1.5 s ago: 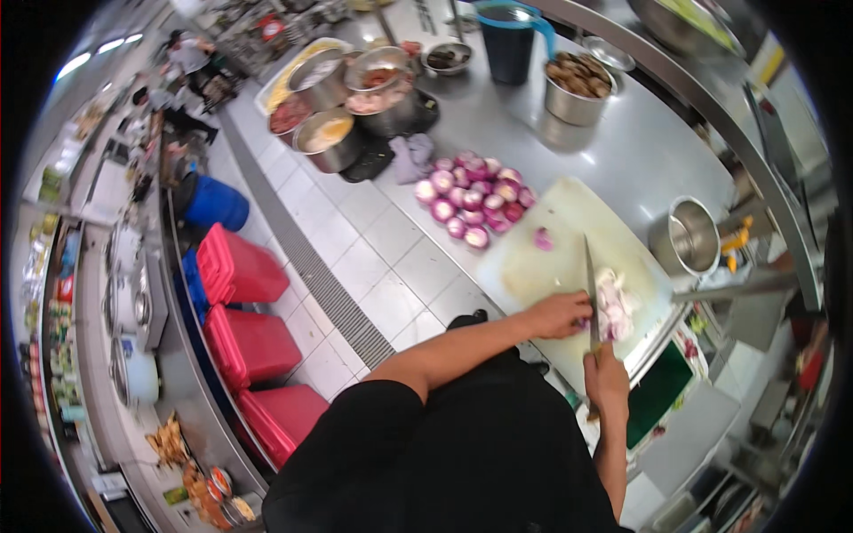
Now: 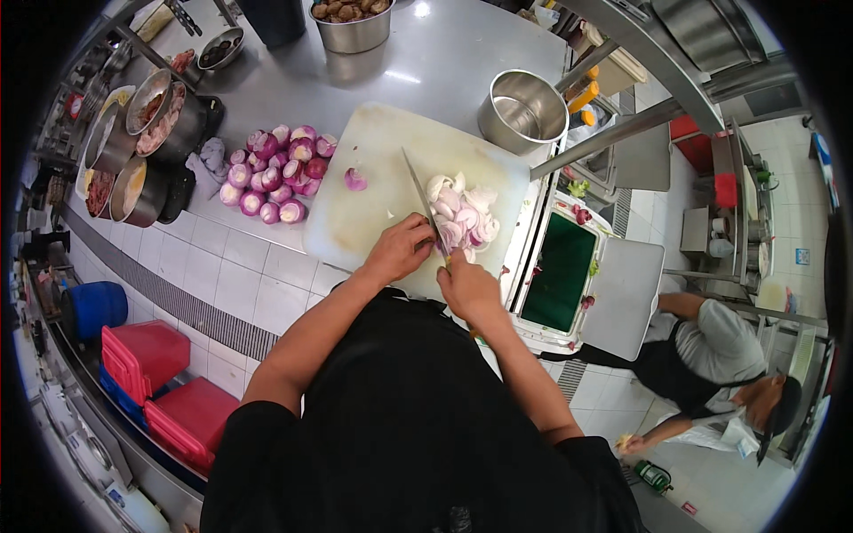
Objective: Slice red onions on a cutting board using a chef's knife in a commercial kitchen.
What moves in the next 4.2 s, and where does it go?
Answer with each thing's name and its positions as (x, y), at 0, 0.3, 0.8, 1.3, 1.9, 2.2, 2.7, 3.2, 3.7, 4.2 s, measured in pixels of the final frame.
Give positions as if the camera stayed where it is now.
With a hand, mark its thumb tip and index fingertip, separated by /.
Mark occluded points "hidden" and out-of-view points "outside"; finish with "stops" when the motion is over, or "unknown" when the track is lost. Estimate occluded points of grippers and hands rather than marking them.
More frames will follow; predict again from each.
chef's knife with yellow handle: (433, 224) (448, 210) (436, 223) (431, 222) (429, 221) (429, 219) (431, 228) (436, 234) (433, 228) (431, 217)
red onion half: (355, 179) (359, 179) (414, 238) (432, 245) stops
left hand: (429, 246)/(433, 237) (389, 206)/(384, 187) (407, 246)/(413, 224) (427, 257)/(432, 238) (425, 257)/(429, 242) (428, 248)/(432, 233) (422, 257)/(429, 242) (423, 250)/(429, 235) stops
right hand: (442, 270)/(455, 263) (451, 252)/(464, 249) (446, 268)/(458, 264) (442, 270)/(455, 263) (439, 268)/(452, 259) (441, 264)/(454, 255) (443, 270)/(455, 263) (448, 277)/(460, 271) (445, 271)/(459, 265) (442, 259)/(454, 255)

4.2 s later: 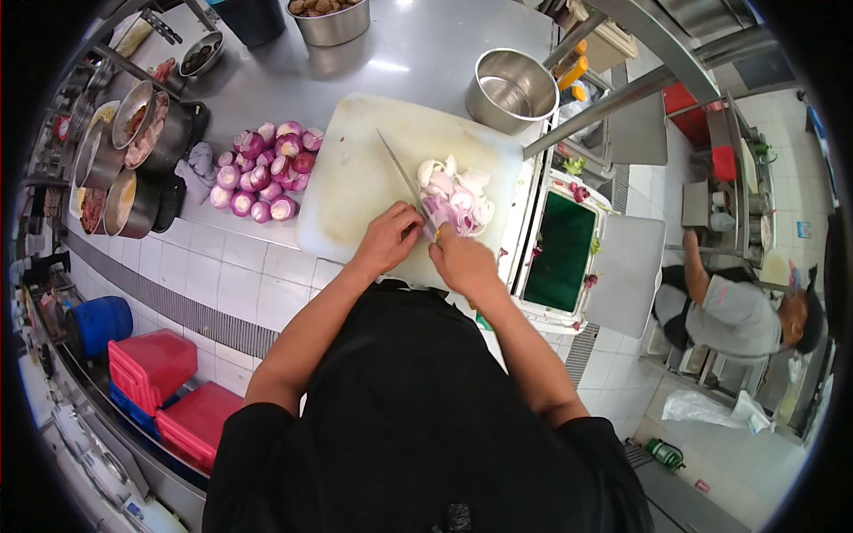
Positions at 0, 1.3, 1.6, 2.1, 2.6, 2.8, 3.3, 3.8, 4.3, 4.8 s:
chef's knife with yellow handle: (421, 204) (434, 217) (433, 242) (415, 240) (415, 229) (440, 220) (424, 222) (421, 221) (417, 216) (413, 209)
peeled red onion: (284, 208) (381, 215) (390, 214) (391, 213) (390, 208) (393, 211) (415, 232) stops
red onion half: hidden hidden hidden hidden (340, 176) (317, 181) stops
left hand: (416, 231)/(418, 224) (384, 230)/(383, 202) (386, 227)/(379, 202) (389, 224)/(383, 208) (357, 184)/(344, 167) (398, 217)/(394, 194) (413, 242)/(414, 224) stops
right hand: (435, 246)/(448, 240) (445, 254)/(456, 245) (455, 277)/(467, 268) (434, 276)/(448, 267) (431, 268)/(443, 259) (451, 260)/(462, 253) (440, 263)/(455, 254) (437, 262)/(450, 253) (432, 258)/(443, 243) (427, 252)/(439, 238)

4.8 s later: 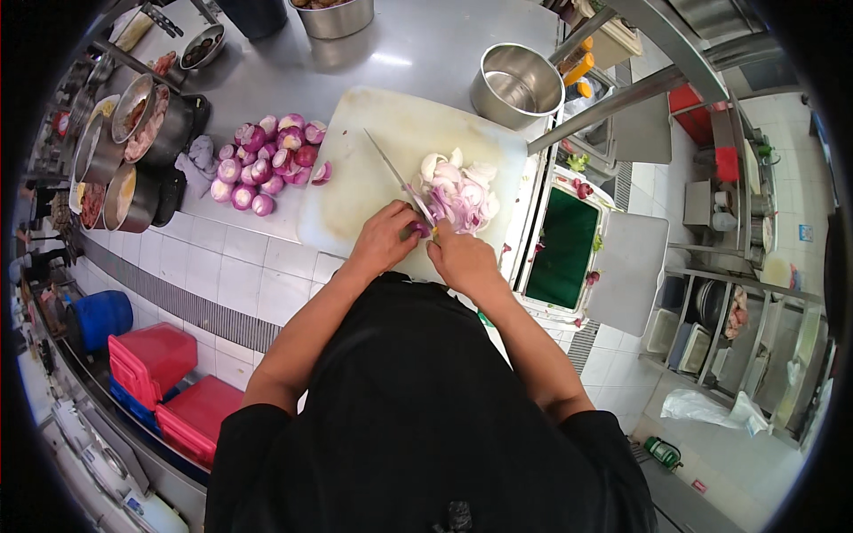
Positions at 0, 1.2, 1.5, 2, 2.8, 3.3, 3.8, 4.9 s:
chef's knife with yellow handle: (417, 203) (422, 203) (423, 205) (422, 206) (429, 202) (430, 221) (422, 219) (413, 216)
red onion half: (321, 173) (321, 173) (321, 173) (321, 173) (343, 196) (356, 211) (417, 231) (415, 232)
left hand: (416, 235)/(418, 220) (418, 233)/(422, 220) (418, 232)/(420, 219) (419, 229)/(421, 219) (355, 186)/(351, 166) (352, 217)/(348, 203) (414, 241)/(415, 224) (410, 241)/(411, 227)
right hand: (431, 246)/(443, 233) (435, 244)/(447, 233) (437, 250)/(450, 239) (437, 250)/(449, 242) (440, 243)/(452, 234) (443, 258)/(455, 248) (435, 263)/(448, 252) (427, 258)/(440, 244)

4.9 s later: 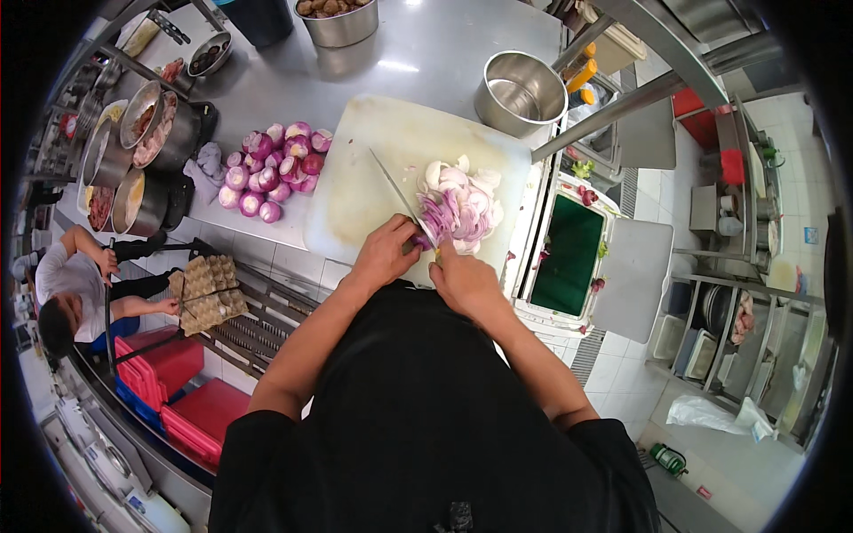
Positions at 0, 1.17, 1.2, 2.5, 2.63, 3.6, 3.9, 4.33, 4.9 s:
chef's knife with yellow handle: (420, 224) (428, 225) (425, 221) (423, 207) (437, 201) (427, 237) (419, 252) (439, 221) (443, 255)
peeled red onion: (229, 197) (229, 197) (229, 197) (229, 197) (229, 197) (217, 202) (205, 208) (394, 209) (393, 205)
left hand: (417, 249)/(417, 235) (422, 250)/(427, 236) (423, 250)/(428, 235) (422, 249)/(426, 237) (367, 216)/(362, 199) (228, 200)/(208, 199) (220, 196)/(198, 204) (398, 226)/(389, 189) (392, 220)/(382, 199)
right hand: (434, 266)/(446, 252) (441, 266)/(453, 256) (442, 267)/(453, 258) (436, 248)/(449, 233) (446, 243)/(458, 224) (448, 280)/(454, 264) (441, 286)/(448, 275) (450, 261)/(462, 248) (464, 296)/(477, 285)

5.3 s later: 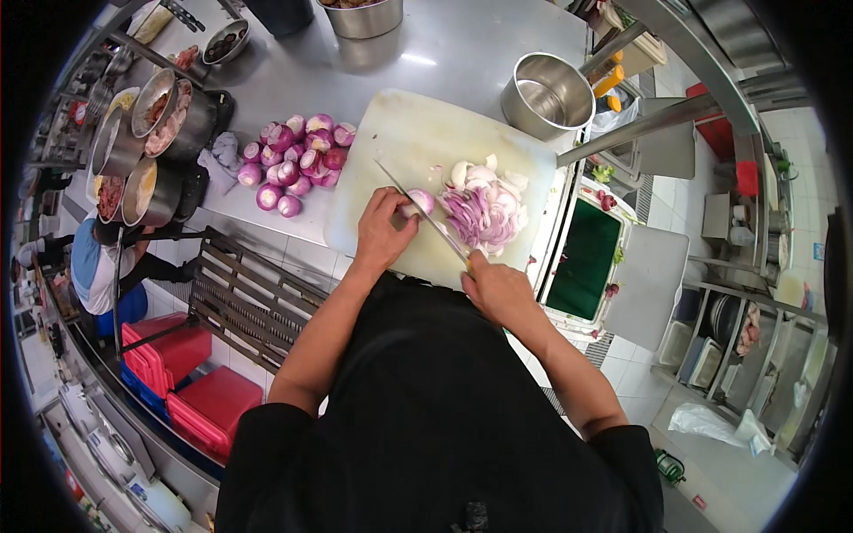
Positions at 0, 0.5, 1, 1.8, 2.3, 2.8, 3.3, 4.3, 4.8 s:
chef's knife with yellow handle: (445, 236) (443, 224) (454, 235) (443, 211) (446, 223) (447, 216) (446, 208) (447, 214) (454, 231)
peeled red onion: (417, 203) (418, 199) (428, 236) (444, 238) (440, 236) (429, 238) (446, 234) stops
pale onion half: hidden (370, 168) (351, 166) stops
left hand: (415, 218)/(406, 203) (385, 175)/(376, 158) (424, 246)/(429, 222) (443, 246)/(444, 225) (441, 247)/(440, 227) (422, 240)/(425, 222) (441, 242)/(445, 224) (440, 237)/(442, 222) (440, 234)/(441, 221)
right hand: (464, 278)/(477, 265) (459, 267)/(470, 256) (467, 274)/(477, 264) (455, 254)/(468, 245) (455, 268)/(469, 258) (461, 254)/(471, 244) (458, 251)/(468, 242) (461, 259)/(475, 245) (465, 271)/(478, 260)

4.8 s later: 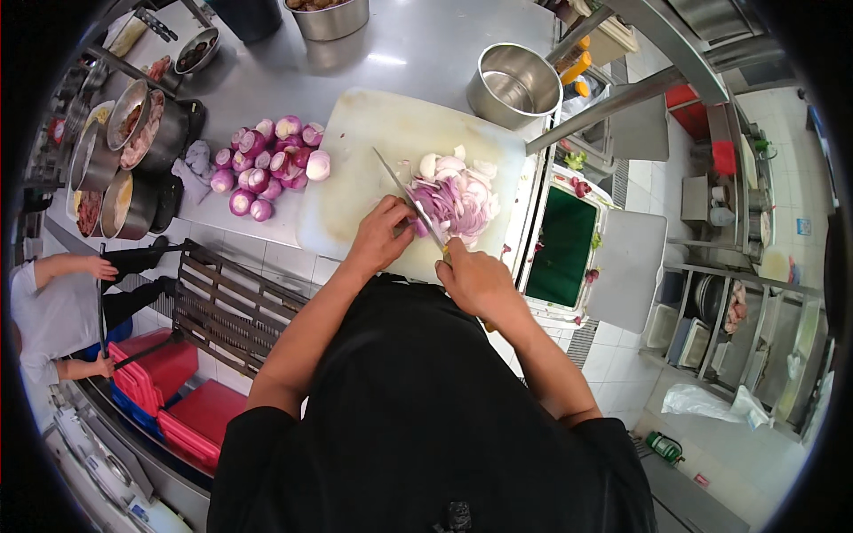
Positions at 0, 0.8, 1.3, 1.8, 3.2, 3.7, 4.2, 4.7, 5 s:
chef's knife with yellow handle: (426, 224) (415, 202) (414, 208) (429, 193) (430, 245) (395, 218) (433, 214) (423, 211) (423, 220)
peeled red onion: (223, 180) (223, 180) (223, 180) (223, 180) (383, 212) (388, 209) (397, 204) (412, 228) (418, 230)
left hand: (413, 228)/(413, 215) (415, 224)/(416, 215) (409, 223)/(408, 216) (334, 201)/(324, 183) (387, 221)/(380, 203) (391, 223)/(382, 206) (401, 212)/(399, 188) (412, 241)/(412, 218) (416, 240)/(415, 222)
right hand: (440, 263)/(453, 252) (426, 243)/(438, 235) (426, 252)/(441, 243) (442, 235)/(453, 219) (453, 280)/(464, 267) (416, 254)/(428, 246) (444, 255)/(456, 247) (438, 252)/(450, 239) (439, 263)/(452, 252)

